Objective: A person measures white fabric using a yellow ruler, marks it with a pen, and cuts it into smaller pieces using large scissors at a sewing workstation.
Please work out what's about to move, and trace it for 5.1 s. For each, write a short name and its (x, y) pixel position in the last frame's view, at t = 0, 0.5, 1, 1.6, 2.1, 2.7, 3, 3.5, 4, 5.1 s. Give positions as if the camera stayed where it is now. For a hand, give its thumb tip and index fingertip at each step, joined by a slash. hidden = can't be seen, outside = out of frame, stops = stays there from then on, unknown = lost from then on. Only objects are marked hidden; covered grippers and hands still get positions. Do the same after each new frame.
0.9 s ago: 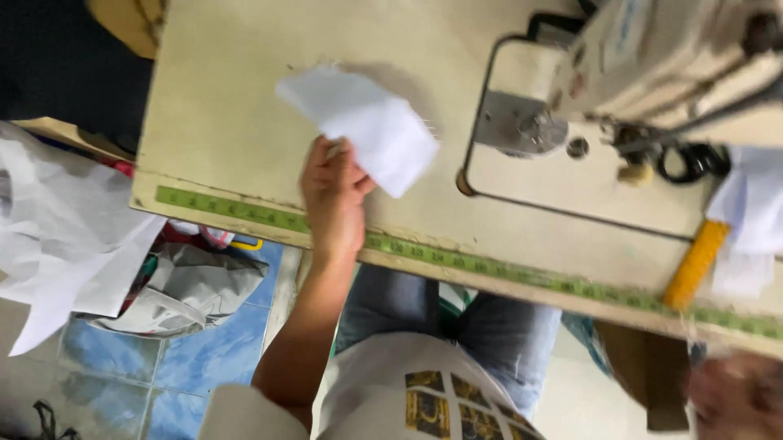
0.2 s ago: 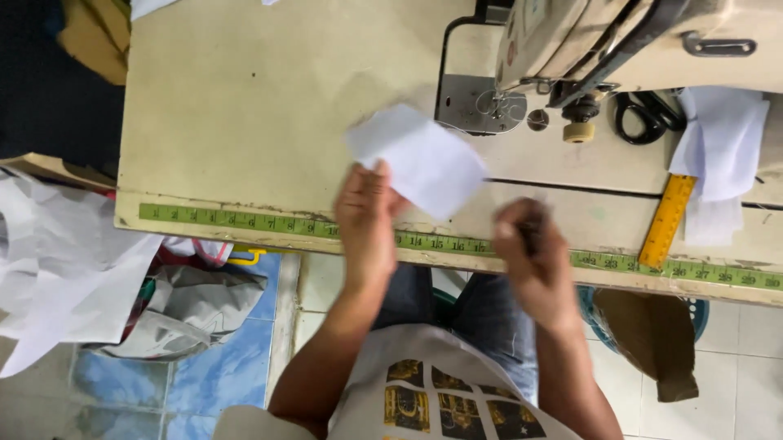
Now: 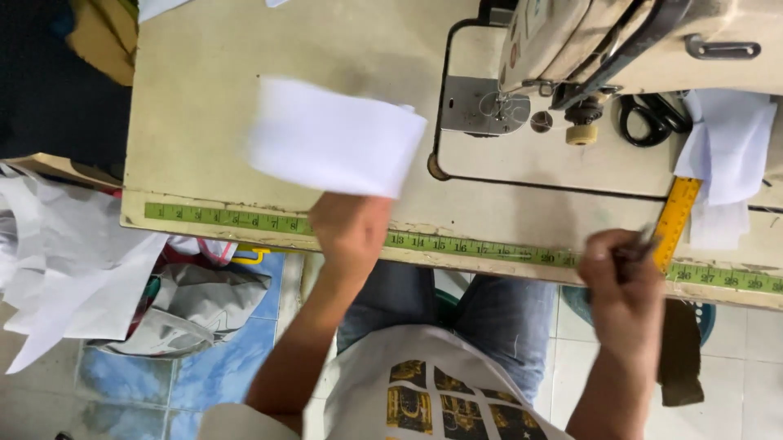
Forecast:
folded white fabric strip: (336, 139) (433, 187) (437, 177) (416, 184) (430, 193) (444, 197) (437, 197) (434, 199) (379, 154) (379, 122)
metal thread snips: (634, 252) (454, 204) (390, 166) (435, 167) (503, 181) (442, 174) (413, 170) (566, 260) (708, 342) (663, 176)
left hand: (386, 177)/(387, 186) (379, 212)/(401, 195) (378, 212)/(395, 203) (376, 214)/(394, 200) (378, 220)/(401, 203) (379, 228)/(417, 207) (380, 220)/(409, 207) (383, 218)/(409, 208) (315, 189)/(349, 161) (451, 168)/(445, 169)
right hand: (583, 250)/(577, 245) (436, 202)/(445, 200) (384, 176)/(390, 165) (410, 164)/(417, 159) (501, 190)/(507, 187) (554, 257)/(554, 242) (426, 182)/(423, 169) (433, 180)/(427, 166) (672, 333)/(670, 339) (641, 183)/(666, 165)

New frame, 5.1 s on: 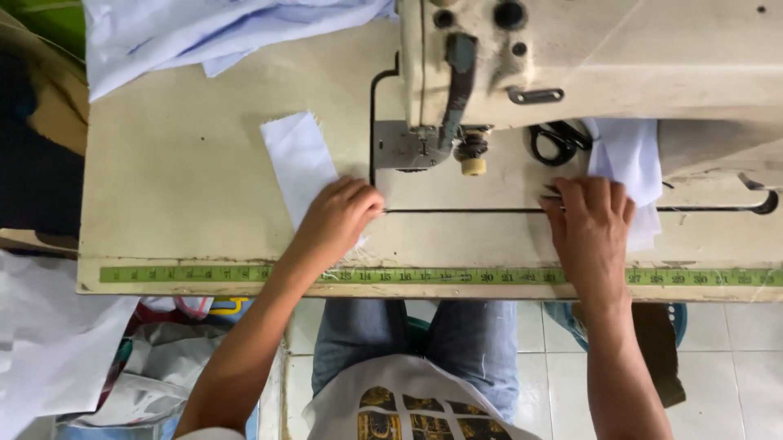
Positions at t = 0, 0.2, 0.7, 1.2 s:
left hand: (376, 209)/(370, 211) (351, 202)/(345, 203) (356, 228)/(355, 228) (381, 211)/(382, 210)
right hand: (540, 206)/(557, 189) (467, 198)/(472, 179) (436, 255)/(436, 225) (420, 265)/(409, 261)

